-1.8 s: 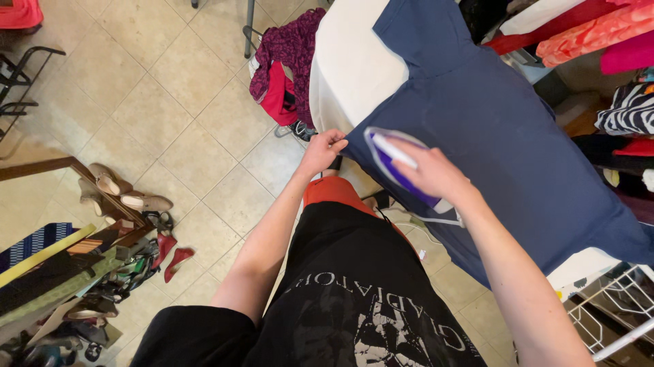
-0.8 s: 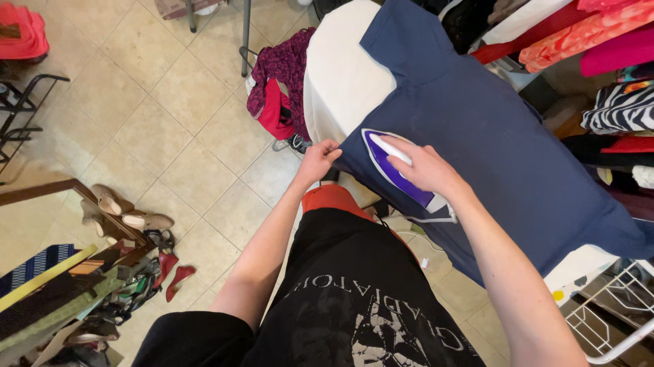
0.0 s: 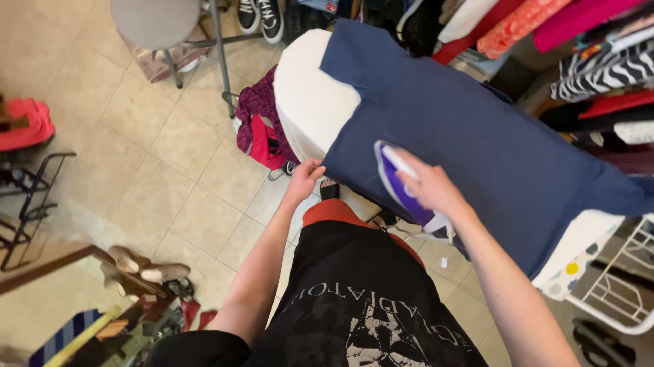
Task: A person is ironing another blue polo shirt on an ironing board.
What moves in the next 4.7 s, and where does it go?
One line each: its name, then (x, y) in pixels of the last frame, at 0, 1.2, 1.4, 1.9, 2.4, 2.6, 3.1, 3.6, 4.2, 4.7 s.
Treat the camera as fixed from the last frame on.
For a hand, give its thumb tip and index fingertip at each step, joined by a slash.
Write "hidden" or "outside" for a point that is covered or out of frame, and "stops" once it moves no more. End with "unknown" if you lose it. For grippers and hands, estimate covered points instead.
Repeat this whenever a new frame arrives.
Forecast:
purple and white steam iron: (408, 185) (507, 232) (537, 251) (571, 259) (579, 253) (574, 250) (571, 226) (557, 206) (550, 190) (556, 201)
navy blue polo shirt: (465, 151) (465, 161) (462, 164) (442, 152) (445, 155) (443, 152) (443, 156) (448, 158) stops
right hand: (400, 181)/(394, 158) (509, 220)/(512, 201) (541, 239)/(553, 223) (587, 250)/(589, 235) (585, 245)/(588, 233) (583, 240)/(583, 229) (584, 215)/(590, 205) (570, 191)/(579, 179) (556, 175)/(568, 163) (574, 188)/(584, 183)

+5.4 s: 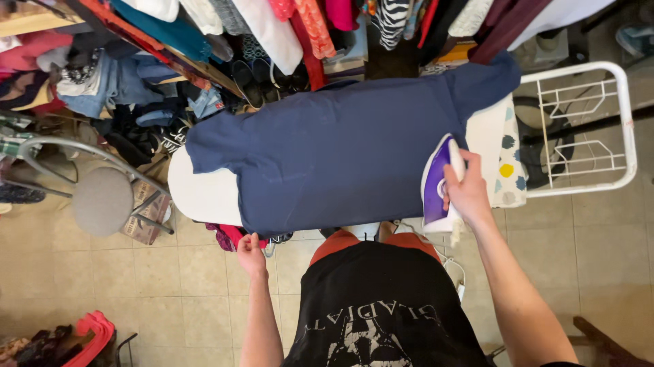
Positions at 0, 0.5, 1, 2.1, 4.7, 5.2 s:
purple and white steam iron: (443, 183) (460, 207) (446, 206) (375, 190) (392, 254) (386, 254)
left hand: (255, 236)/(254, 238) (256, 236)/(254, 238) (257, 236)/(256, 238) (260, 239)/(259, 241) outside unknown
right hand: (445, 176)/(453, 163) (463, 206)/(470, 189) (454, 200)/(462, 184) (375, 179)/(371, 159) (390, 248)/(387, 225) (388, 246)/(388, 225)

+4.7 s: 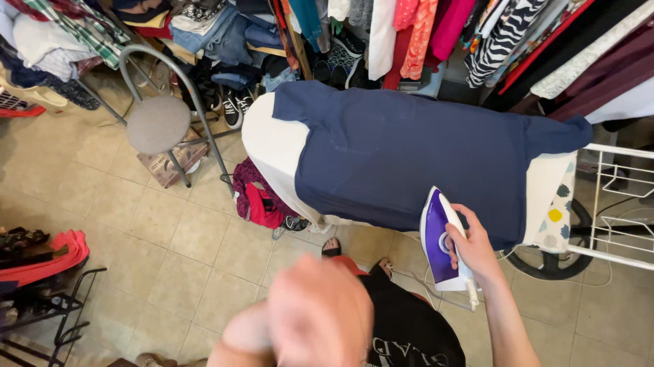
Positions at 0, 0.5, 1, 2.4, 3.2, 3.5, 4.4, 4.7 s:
purple and white steam iron: (445, 240) (435, 242) (434, 242) (416, 243) (398, 257) (397, 258) (440, 245) (464, 235)
right hand: (447, 232)/(448, 213) (440, 234)/(445, 217) (440, 237)/(448, 221) (423, 234)/(430, 218) (404, 250)/(413, 234) (403, 251)/(413, 235) (446, 242)/(451, 224) (470, 233)/(472, 213)

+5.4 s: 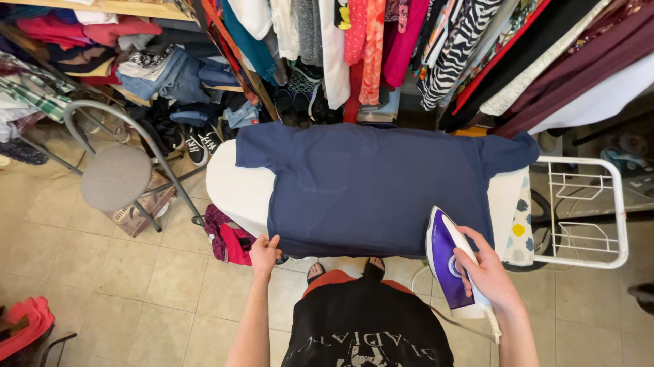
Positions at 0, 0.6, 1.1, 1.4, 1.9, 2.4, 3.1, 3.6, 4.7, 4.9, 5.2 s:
purple and white steam iron: (452, 260) (443, 265) (451, 267) (465, 268) (460, 236) (446, 248) (423, 247) (403, 243) (356, 216) (346, 227) (339, 211)
navy blue polo shirt: (378, 190) (381, 190) (381, 189) (381, 189) (378, 188) (378, 186) (382, 185) (382, 185) (372, 169) stops
left hand: (278, 243)/(272, 253) (279, 242)/(272, 251) (280, 241)/(278, 245) (278, 241)/(276, 244) (278, 240)/(277, 243) (278, 239)/(276, 242) (280, 238)/(277, 241) (282, 237)/(281, 240) (282, 236)/(281, 239) (284, 234)/(280, 235) (278, 224)/(279, 229)
right hand: (457, 256)/(454, 236) (447, 261)/(445, 240) (458, 260)/(458, 241) (469, 259)/(473, 241) (462, 225)/(465, 212) (441, 245)/(431, 229) (412, 246)/(398, 234) (395, 252)/(376, 245) (355, 216)/(344, 204) (345, 227)/(334, 216) (338, 207)/(326, 193)

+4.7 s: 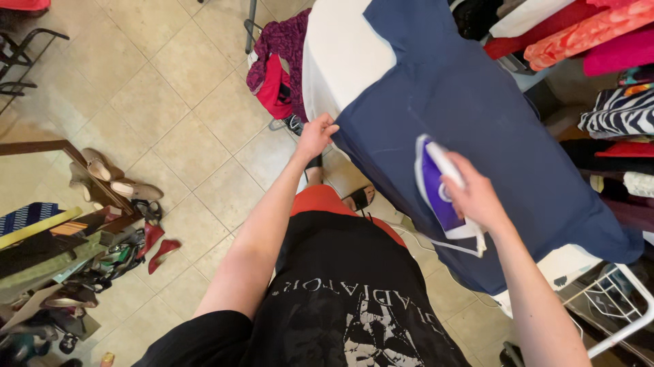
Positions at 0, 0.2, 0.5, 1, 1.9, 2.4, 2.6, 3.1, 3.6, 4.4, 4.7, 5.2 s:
purple and white steam iron: (442, 187) (425, 189) (432, 167) (433, 132) (409, 125) (397, 131) (377, 155) (381, 150) (386, 155) (443, 146) (402, 147) (393, 149)
navy blue polo shirt: (475, 141) (476, 137) (476, 138) (476, 137) (471, 142) (472, 144) (473, 145) (473, 146) (476, 149) (481, 159) (476, 154) (476, 156)
left hand: (341, 130)/(338, 132) (345, 131)/(341, 128) (350, 117)/(346, 122) (348, 119)/(343, 125) (347, 120)/(343, 125) (339, 136)/(337, 133) (337, 135)/(336, 133) (337, 135)/(336, 134) (337, 134)/(336, 133) (338, 135)/(336, 134) (337, 135)/(334, 133) (365, 101)/(363, 100)
right hand: (444, 188)/(441, 164) (426, 189)/(421, 167) (435, 163)/(435, 138) (436, 131)/(439, 106) (414, 118)/(414, 96) (398, 127)/(401, 104) (374, 152)/(366, 136) (378, 147)/(372, 126) (383, 151)/(377, 131) (448, 135)/(450, 116) (401, 138)/(399, 118) (395, 138)/(394, 118)

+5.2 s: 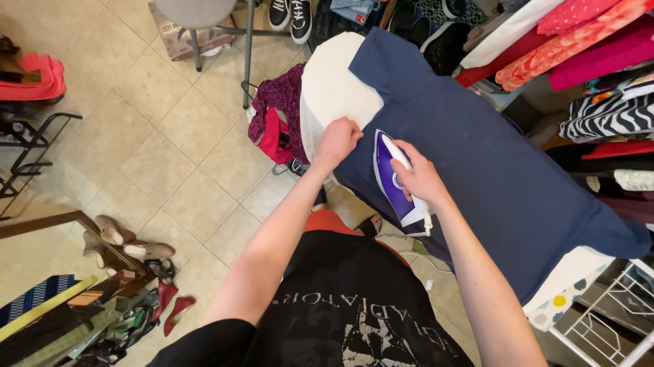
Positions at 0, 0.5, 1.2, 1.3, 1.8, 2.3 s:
left hand: (363, 138)/(361, 138) (356, 134)/(359, 135) (358, 135)/(359, 137) (358, 134)/(360, 136) (358, 134)/(359, 136) (347, 171)/(346, 166)
right hand: (396, 168)/(393, 151) (394, 168)/(387, 151) (384, 174)/(373, 156) (389, 169)/(378, 151) (381, 175)/(370, 158) (395, 163)/(388, 142)

